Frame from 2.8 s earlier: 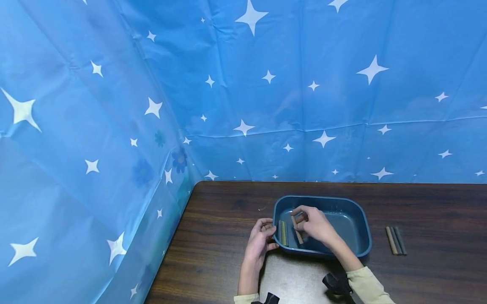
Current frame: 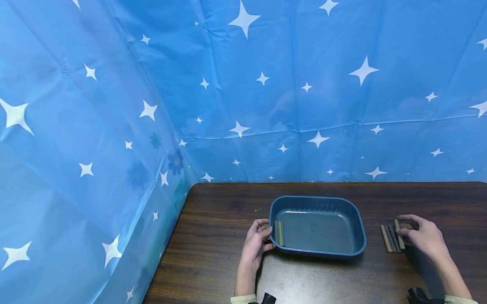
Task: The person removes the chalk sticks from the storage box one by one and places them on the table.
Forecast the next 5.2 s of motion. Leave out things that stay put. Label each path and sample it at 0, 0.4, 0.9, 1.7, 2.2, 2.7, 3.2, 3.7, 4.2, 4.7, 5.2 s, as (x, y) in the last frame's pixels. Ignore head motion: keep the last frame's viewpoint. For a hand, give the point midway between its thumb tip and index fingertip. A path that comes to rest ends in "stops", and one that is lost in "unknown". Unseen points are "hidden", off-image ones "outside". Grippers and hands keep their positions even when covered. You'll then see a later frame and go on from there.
right hand: (382, 218) (383, 221) (384, 221) (383, 211) (364, 205) (340, 206) (313, 215) (294, 220) (283, 219) (274, 220) (271, 219)

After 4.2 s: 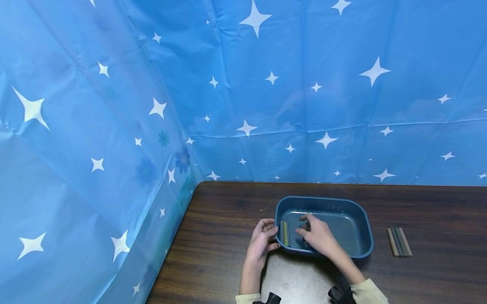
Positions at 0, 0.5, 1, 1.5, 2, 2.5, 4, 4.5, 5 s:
olive-yellow chalk stick: (287, 233) (287, 233) (286, 233) (285, 233) (285, 233) (284, 232) (308, 218) (330, 213) (352, 214)
right hand: (288, 219) (279, 220) (277, 219) (275, 221) (275, 221) (275, 221) (296, 206) (318, 200) (338, 201)

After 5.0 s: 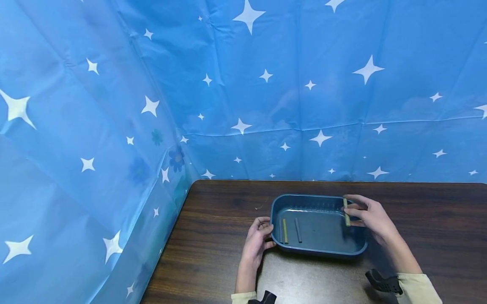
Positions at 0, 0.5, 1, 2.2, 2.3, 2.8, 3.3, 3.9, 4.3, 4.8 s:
olive-yellow chalk stick: (346, 212) (363, 216) (380, 223) (402, 238) stops
right hand: (332, 198) (348, 203) (364, 208) (387, 222) (388, 222) (393, 218) (386, 210) (363, 205) (342, 207) (317, 210)

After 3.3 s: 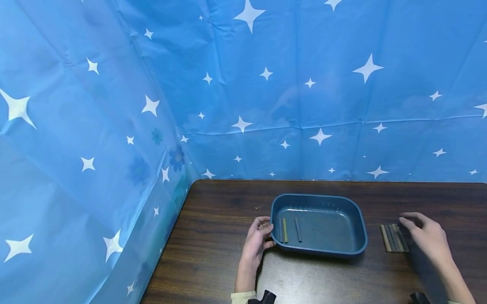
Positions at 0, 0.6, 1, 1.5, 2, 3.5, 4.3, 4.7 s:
right hand: (386, 210) (363, 205) (342, 207) (317, 210) (299, 215) (275, 219) (271, 219) (276, 215)

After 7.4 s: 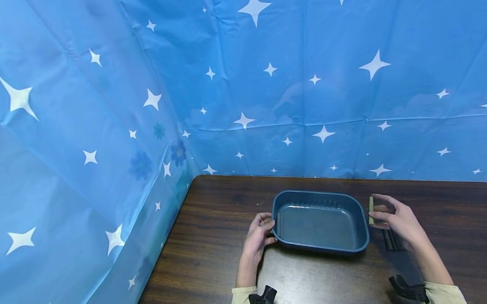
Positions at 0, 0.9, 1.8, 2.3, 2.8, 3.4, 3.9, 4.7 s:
yellow-green chalk stick: (371, 210) (402, 222) (410, 234) stops
right hand: (356, 200) (387, 211) (393, 224) (392, 225) unknown

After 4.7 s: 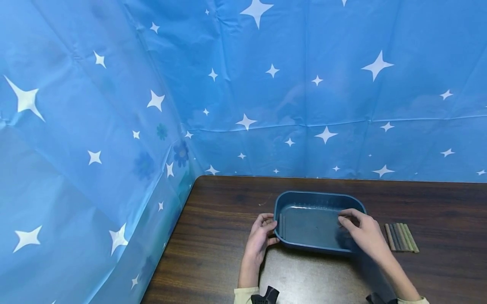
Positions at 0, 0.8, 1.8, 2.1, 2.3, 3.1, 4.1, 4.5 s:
blue-gray chalk stick: (284, 226) (284, 226) (281, 224) (281, 223) (281, 223) (292, 219) (347, 214) (374, 218)
right hand: (326, 210) (289, 215) (273, 213) (274, 213) (274, 213) (283, 208) (334, 201) (360, 203)

